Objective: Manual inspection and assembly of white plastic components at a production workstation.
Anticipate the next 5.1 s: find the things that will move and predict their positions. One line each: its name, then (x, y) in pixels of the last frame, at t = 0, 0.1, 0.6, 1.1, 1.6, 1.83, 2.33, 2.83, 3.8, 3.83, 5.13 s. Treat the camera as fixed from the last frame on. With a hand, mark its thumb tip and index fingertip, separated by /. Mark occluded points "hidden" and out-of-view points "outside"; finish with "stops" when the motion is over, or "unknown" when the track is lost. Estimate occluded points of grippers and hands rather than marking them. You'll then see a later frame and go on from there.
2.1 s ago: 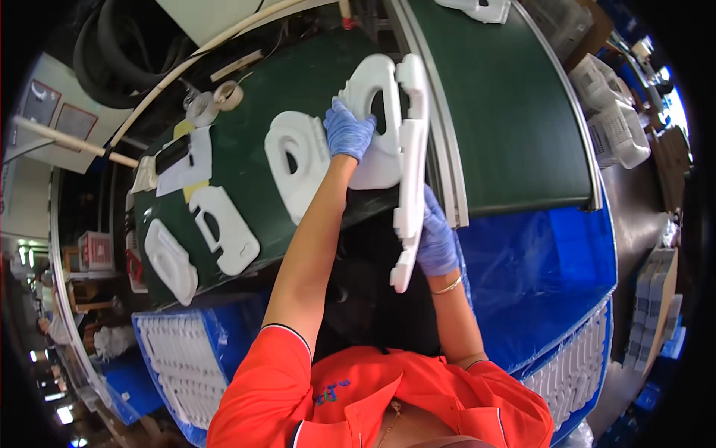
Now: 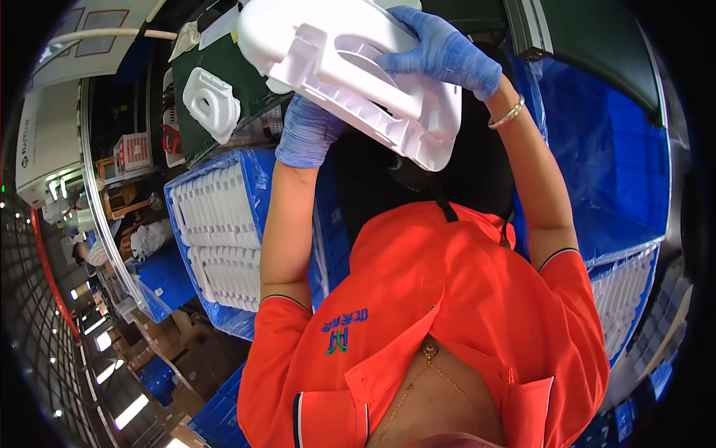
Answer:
white plastic shell half with open slot: (352, 84) (355, 89) (381, 85) (420, 86) (467, 85) (478, 78) (479, 83) (458, 98) (448, 60) (434, 63) (364, 92)
white plastic shell half with closed handle: (330, 62) (329, 66) (361, 92) (399, 83) (345, 98) (326, 96) (314, 91) (315, 93) (317, 96) (317, 97) (341, 98)
left hand: (356, 100)/(348, 70) (350, 101)/(346, 73) (354, 115)/(380, 66) (431, 135)/(386, 70) (302, 123)/(350, 87) (289, 132)/(328, 80) (270, 141)/(309, 76) unknown
right hand: (378, 63)/(386, 23) (372, 63)/(379, 26) (401, 81)/(365, 40) (423, 86)/(434, 49) (514, 80)/(457, 70) (528, 84)/(470, 64) (531, 75)/(466, 58) (574, 164)/(533, 73) (476, 50)/(438, 38) (454, 53)/(431, 37) (354, 94)/(374, 41)

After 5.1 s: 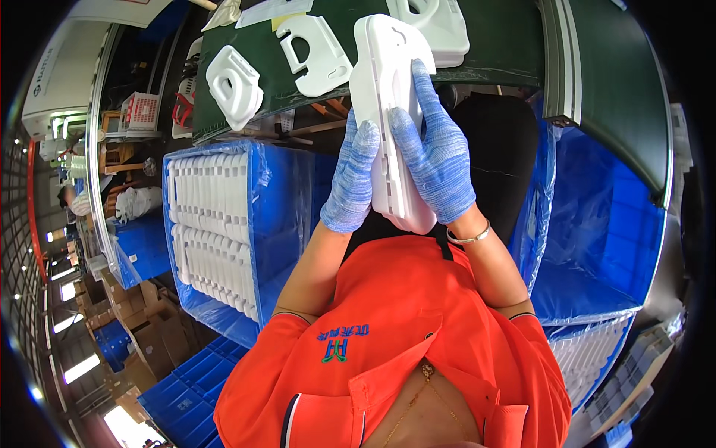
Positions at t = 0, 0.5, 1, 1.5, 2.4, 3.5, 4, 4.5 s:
white plastic shell half with open slot: (401, 118) (398, 114) (325, 136) (314, 149) (295, 124) (355, 126) (399, 134) (424, 149)
white plastic shell half with closed handle: (376, 118) (379, 112) (320, 138) (310, 152) (291, 125) (351, 128) (393, 136) (425, 137)
left hand: (368, 122)/(372, 93) (393, 125)/(381, 94) (320, 142)/(318, 110) (297, 154)/(313, 117) (270, 141)/(288, 111) (328, 137)/(358, 107) (381, 171)/(392, 120) (400, 179)/(390, 131)
right hand: (392, 118)/(422, 69) (393, 113)/(415, 70) (512, 144)/(504, 138) (447, 143)/(444, 146) (585, 215)/(590, 191) (509, 281)/(519, 269) (491, 117)/(474, 90) (487, 95)/(459, 91)

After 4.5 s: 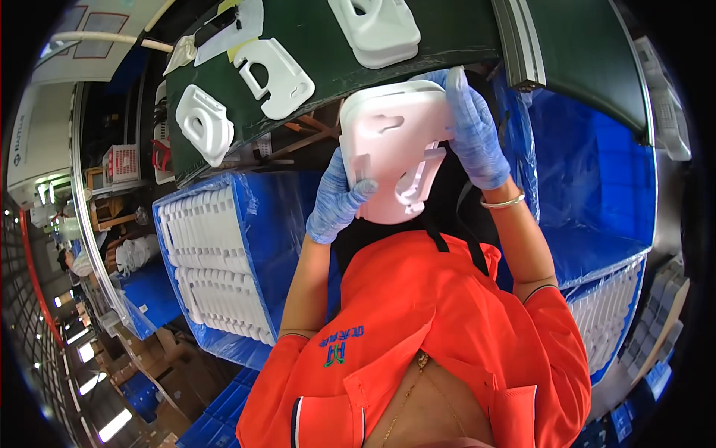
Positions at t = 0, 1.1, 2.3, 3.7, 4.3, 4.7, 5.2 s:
white plastic shell half with open slot: (394, 148) (325, 129) (452, 104) (451, 107) (442, 118) (443, 120) (448, 119)
white plastic shell half with closed handle: (392, 137) (325, 134) (455, 90) (451, 96) (441, 108) (443, 110) (448, 109)
left hand: (376, 182)/(359, 138) (299, 143)/(307, 119) (382, 101)/(364, 78) (415, 114)/(388, 88) (367, 95)/(393, 101) (352, 89)/(393, 96) (342, 87)/(391, 97)
right hand: (442, 81)/(416, 83) (411, 141)/(383, 138) (508, 128)/(513, 103) (437, 121)/(435, 79) (414, 128)/(409, 99) (412, 126)/(407, 98) (417, 126)/(408, 88)

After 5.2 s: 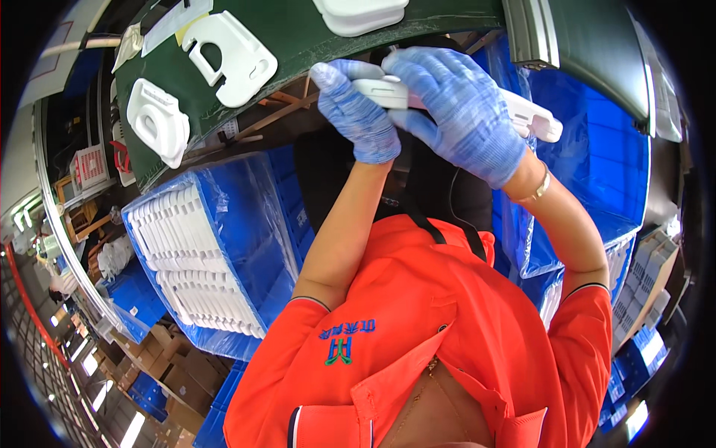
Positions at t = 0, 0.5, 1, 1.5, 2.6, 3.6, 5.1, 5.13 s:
white plastic shell half with open slot: (450, 106) (460, 102) (458, 100) (454, 100) (471, 83) (467, 90) (379, 136) (369, 132)
white plastic shell half with closed handle: (450, 94) (462, 88) (460, 85) (457, 88) (473, 69) (469, 74) (371, 138) (361, 135)
left hand: (309, 71)/(373, 76) (443, 121)/(447, 62) (439, 112)/(454, 72) (471, 117)/(490, 70) (446, 83)/(470, 51) (426, 106)/(438, 48) (368, 138)/(360, 121) (347, 132)/(342, 115)
right hand: (408, 113)/(398, 67) (481, 121)/(483, 72) (479, 115)/(481, 82) (505, 123)/(499, 84) (500, 98)/(486, 67) (521, 117)/(521, 66) (418, 22)/(389, 39) (421, 26)/(389, 50)

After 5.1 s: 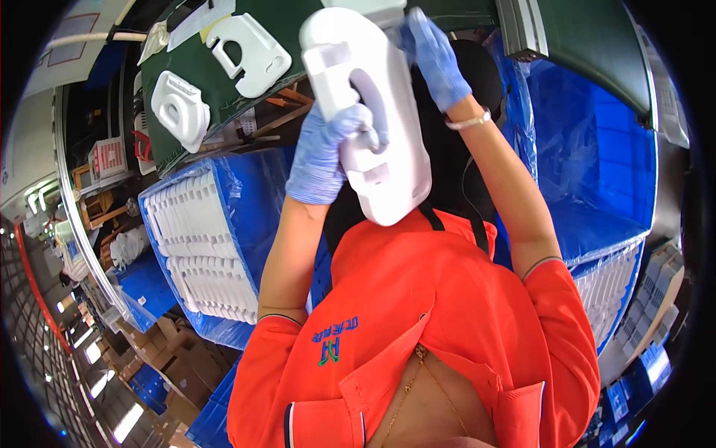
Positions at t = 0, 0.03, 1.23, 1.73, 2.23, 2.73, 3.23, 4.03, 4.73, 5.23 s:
white plastic shell half with open slot: (375, 114) (366, 111) (309, 68) (240, 95) (238, 97) (238, 93) (264, 66) (455, 20) (616, 278) (601, 314)
white plastic shell half with closed handle: (367, 116) (358, 113) (301, 74) (233, 101) (232, 101) (232, 98) (257, 68) (446, 11) (613, 280) (602, 310)
left hand: (363, 114)/(359, 103) (344, 108)/(343, 97) (265, 137)/(278, 93) (247, 152)/(234, 125) (239, 151)/(233, 128) (242, 148)/(228, 120) (263, 125)/(248, 99) (372, 108)/(386, 78) (498, 199)/(529, 187) (490, 201)/(516, 198)
right hand: (413, 18)/(389, 35) (417, 23)/(390, 46) (357, 81)/(349, 93) (361, 92)/(348, 102) (361, 121)/(350, 128) (362, 127)/(353, 134) (367, 126)/(359, 134) (395, 120)/(433, 81) (610, 290)/(612, 286) (605, 313)/(603, 316)

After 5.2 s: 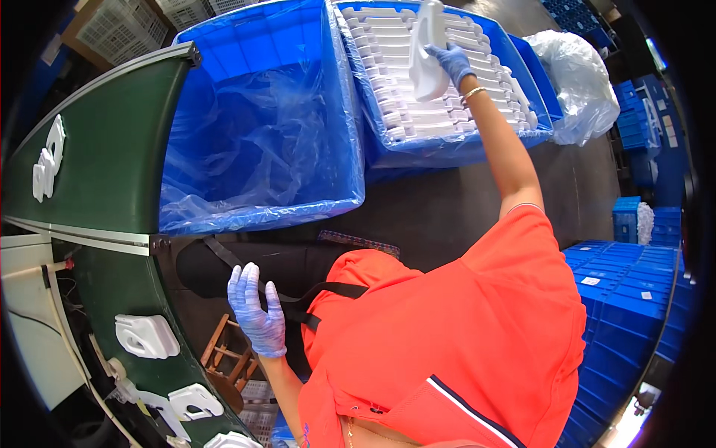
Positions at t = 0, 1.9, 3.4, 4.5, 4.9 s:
white plastic shell half with open slot: (196, 401) (196, 401) (177, 394) (188, 374) (189, 377)
left hand: (266, 286)/(255, 267) (221, 324)/(207, 323) (224, 383)/(189, 402) (193, 390)/(193, 389) (183, 395)/(176, 401)
right hand: (423, 46)/(432, 44) (308, 43)/(303, 30) (180, 384)/(181, 380) (82, 230)/(80, 227) (48, 165)/(56, 140)

